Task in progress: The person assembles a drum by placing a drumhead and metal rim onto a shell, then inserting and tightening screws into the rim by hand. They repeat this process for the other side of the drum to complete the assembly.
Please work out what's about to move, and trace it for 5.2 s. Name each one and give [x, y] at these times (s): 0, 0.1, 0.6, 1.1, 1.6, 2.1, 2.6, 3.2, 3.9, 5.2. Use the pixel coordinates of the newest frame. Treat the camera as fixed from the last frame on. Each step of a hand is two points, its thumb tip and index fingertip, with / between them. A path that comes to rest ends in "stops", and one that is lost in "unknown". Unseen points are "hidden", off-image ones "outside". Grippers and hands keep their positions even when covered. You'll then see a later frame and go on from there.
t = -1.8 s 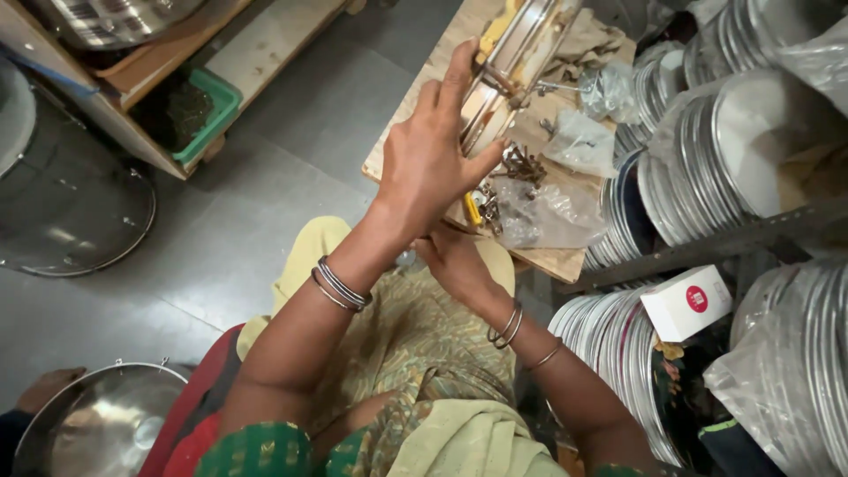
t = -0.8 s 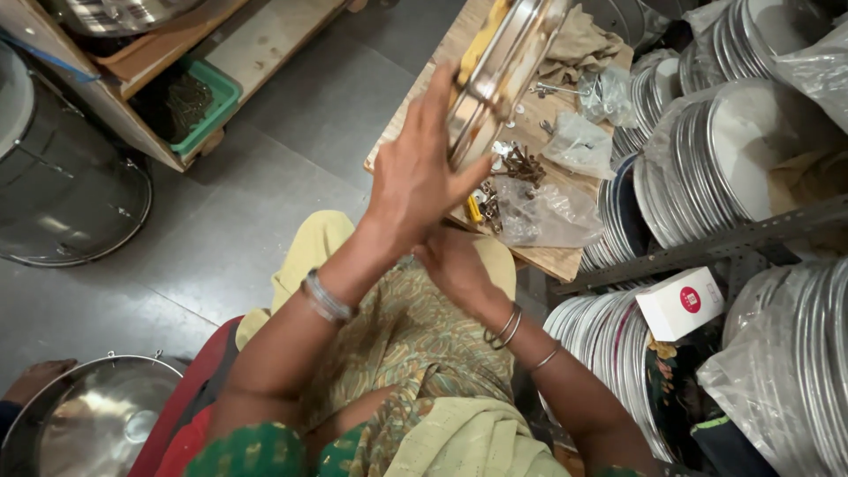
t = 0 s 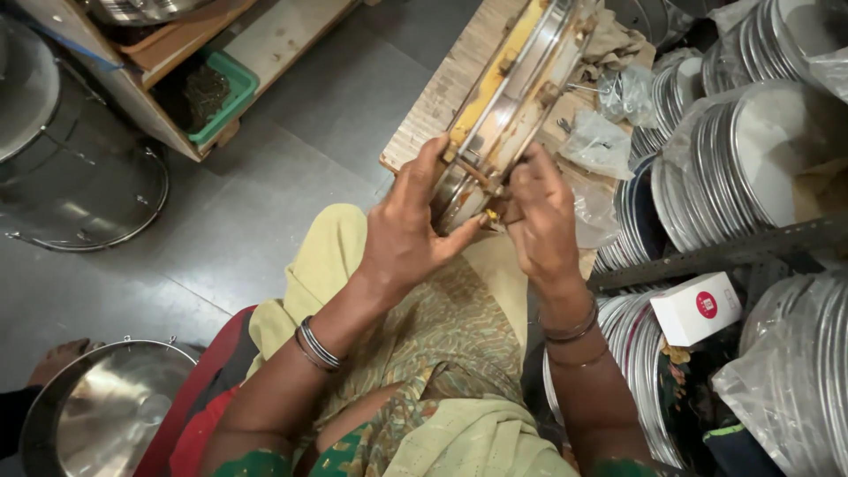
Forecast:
shallow metal drum with yellow rim: [504, 113] [505, 107] [508, 102] [507, 93] [496, 91] [491, 84] [484, 78] [496, 62] [504, 67] [509, 61]
long metal tension bolt: [473, 172] [474, 173] [484, 156] [487, 135] [477, 131] [473, 131] [467, 128] [470, 133] stops
small metal nut: hidden hidden hidden [512, 149] [502, 143] [501, 144] [496, 140] [493, 148] [501, 150] [499, 151]
left hand: [479, 220]/[432, 130] [480, 221]/[434, 130] [488, 221]/[444, 111] [496, 190]/[470, 53] [491, 181]/[454, 47] [492, 183]/[443, 52] [492, 180]/[435, 49] [497, 176]/[444, 46] [510, 178]/[461, 37] [500, 173]/[458, 44]
right hand: [524, 168]/[505, 139] [514, 169]/[504, 139] [522, 150]/[513, 128] [521, 126]/[511, 108] [498, 147]/[509, 140] [496, 152]/[509, 139] [493, 152]/[504, 139] [493, 156]/[502, 144] [502, 155]/[503, 144] [500, 159]/[507, 145]

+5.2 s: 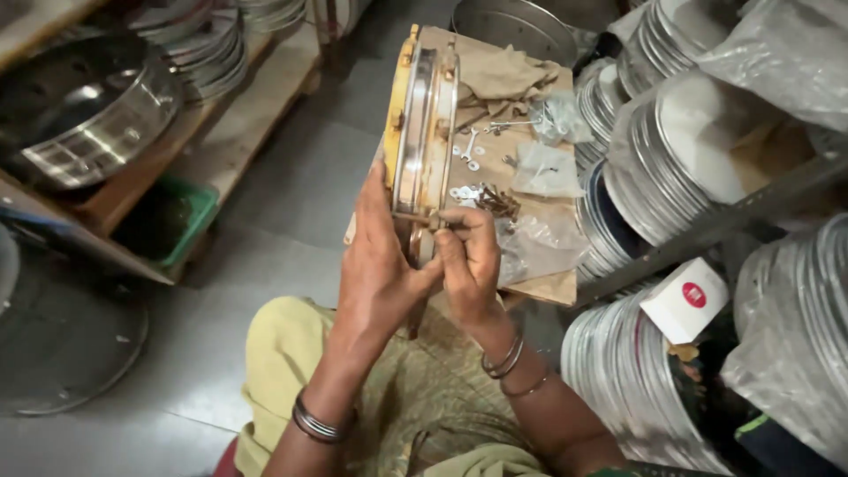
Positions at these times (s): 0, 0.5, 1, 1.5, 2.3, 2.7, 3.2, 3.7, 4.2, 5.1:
shallow metal drum with yellow rim: [421, 152] [410, 155] [415, 151] [424, 168] [429, 161] [420, 166] [408, 164] [413, 166] [416, 168] [415, 199]
long metal tension bolt: [415, 217] [407, 216] [410, 212] [420, 229] [426, 225] [422, 230] [420, 222] [422, 225] [420, 222] [422, 235]
small metal nut: [443, 223] [440, 219] [442, 218] [453, 238] [454, 227] [451, 229] [451, 220] [452, 221] [451, 217] hidden
left hand: [445, 245]/[369, 159] [441, 247]/[361, 161] [448, 237]/[365, 149] [458, 256]/[372, 157] [456, 256]/[375, 171] [450, 261]/[367, 178] [446, 258]/[356, 182] [445, 262]/[355, 181] [443, 266]/[356, 178] [409, 153]/[367, 99]
right hand: [445, 229]/[448, 215] [439, 227]/[443, 212] [448, 223]/[446, 208] [455, 243]/[451, 230] [454, 235]/[454, 223] [454, 238]/[453, 224] [457, 228]/[456, 216] [454, 229]/[456, 215] [454, 227]/[456, 212] [478, 215]/[470, 198]

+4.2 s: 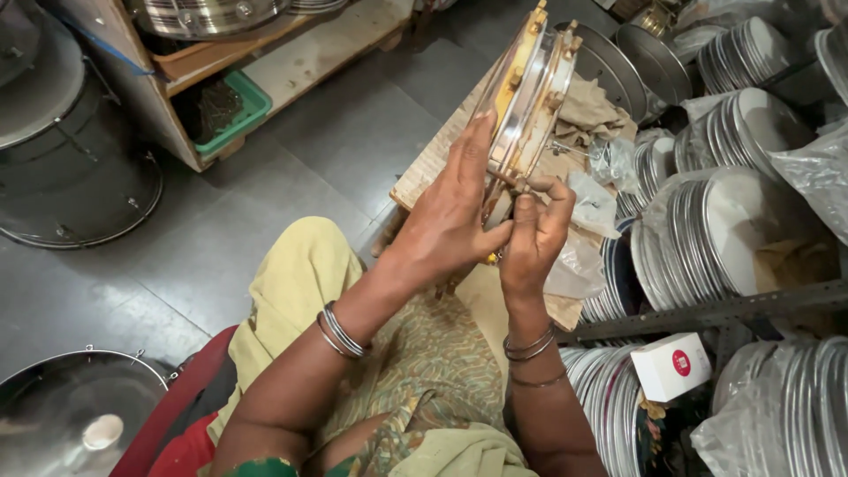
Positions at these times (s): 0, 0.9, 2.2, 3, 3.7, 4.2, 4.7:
shallow metal drum with yellow rim: [526, 126] [503, 157] [526, 181] [522, 181] [528, 164] [519, 153] [490, 138]
long metal tension bolt: [505, 178] [494, 193] hidden hidden hidden hidden hidden
left hand: [510, 225]/[480, 107] [520, 113]/[508, 45] [555, 115]/[537, 103] [567, 119]/[542, 111] [565, 154]/[576, 97] [538, 102]/[559, 76] [495, 63]/[488, 53]
right hand: [526, 198]/[533, 185] [561, 193]/[555, 176] [630, 140]/[626, 106] [591, 120]/[588, 117] [608, 105]/[604, 91] [667, 194]/[651, 187] [507, 264]/[503, 257]

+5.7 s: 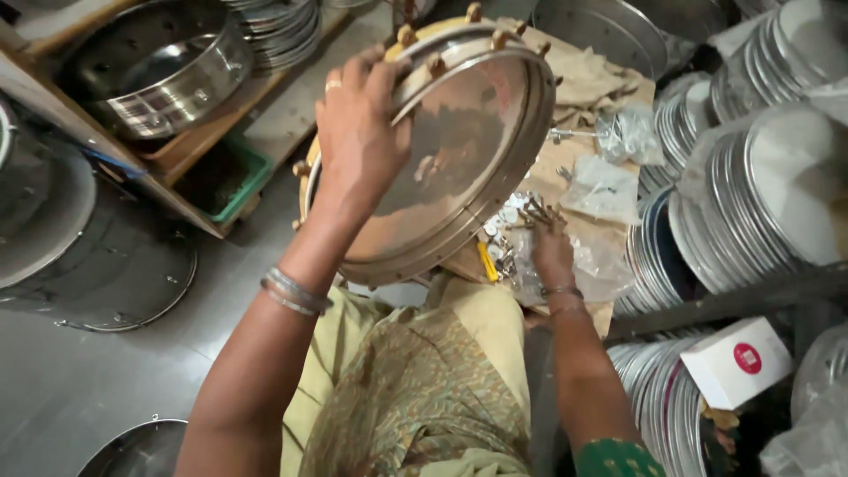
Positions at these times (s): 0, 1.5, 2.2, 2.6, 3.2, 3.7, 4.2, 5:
shallow metal drum with yellow rim: [431, 152] [430, 190] [419, 208] [408, 206] [418, 215] [418, 235] [412, 210] [413, 226]
long metal tension bolt: hidden [506, 197] [371, 161] [397, 185] [396, 174] [395, 173] [364, 168] [355, 205]
left hand: [407, 107]/[401, 65] [426, 256]/[363, 170] [426, 270]/[368, 185] [418, 255]/[350, 181] [416, 250]/[343, 170] [413, 245]/[347, 177] [395, 236]/[318, 151] [388, 275]/[305, 172]
right hand: [540, 239]/[537, 222] [527, 173]/[527, 154] [346, 126]/[337, 120] [358, 164]/[349, 149] [357, 159]/[349, 145] [360, 155]/[363, 146] [376, 135]/[368, 110] [559, 208]/[552, 206]

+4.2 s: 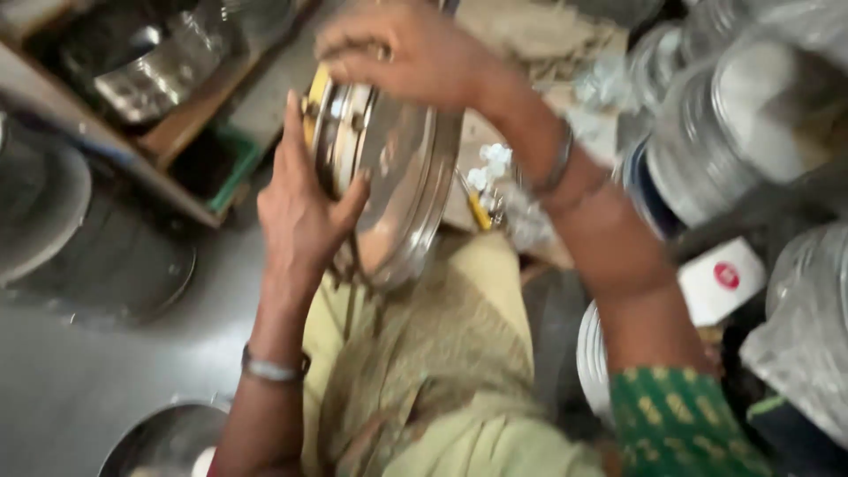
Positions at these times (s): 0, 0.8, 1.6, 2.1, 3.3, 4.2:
shallow metal drum with yellow rim: [382, 152] [385, 169] [377, 150] [380, 150] [379, 179] [383, 151]
long metal tension bolt: [331, 113] [327, 152] [318, 136] [317, 143] hidden [330, 135]
left hand: [369, 181]/[284, 97] [366, 219]/[275, 120] [357, 199]/[267, 106] [356, 200]/[270, 111] [335, 184]/[265, 106] [372, 198]/[286, 108]
right hand: [337, 73]/[328, 53] [533, 163]/[526, 162] [537, 189]/[538, 180] [512, 197]/[510, 190] unknown

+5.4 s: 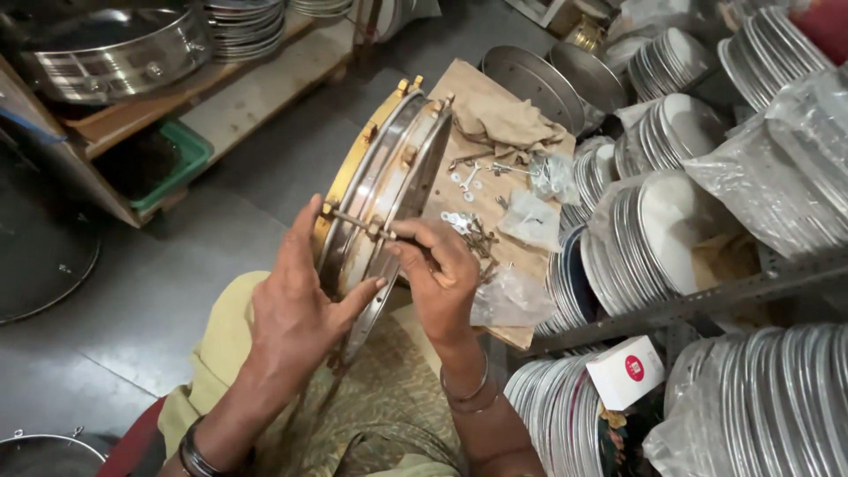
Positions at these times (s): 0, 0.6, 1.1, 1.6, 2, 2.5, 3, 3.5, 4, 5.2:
shallow metal drum with yellow rim: [382, 212] [380, 207] [375, 197] [386, 207] [403, 196] [405, 194] [405, 193] [397, 201] [404, 196] [391, 202]
long metal tension bolt: [355, 221] [357, 225] [354, 226] [366, 237] [381, 228] [383, 230] [385, 231] [383, 236] [385, 236] [375, 239]
small metal nut: [391, 235] [394, 239] [397, 246] [400, 253] [414, 246] [419, 249] [418, 248] [414, 254] stops
left hand: [380, 286]/[309, 197] [380, 287]/[308, 202] [379, 286]/[308, 196] [379, 284]/[327, 213] [397, 291]/[333, 200] [397, 291]/[337, 202] [397, 293]/[338, 203] [395, 297]/[338, 210] [394, 297]/[339, 212] [384, 301]/[324, 216]
right hand: [396, 242]/[400, 226] [397, 249]/[401, 233] [398, 248]/[400, 232] [404, 255]/[415, 243] [417, 255]/[427, 239] [408, 255]/[426, 237] [413, 255]/[429, 244] [413, 259]/[428, 245] [412, 261]/[429, 245] [422, 265]/[431, 247]

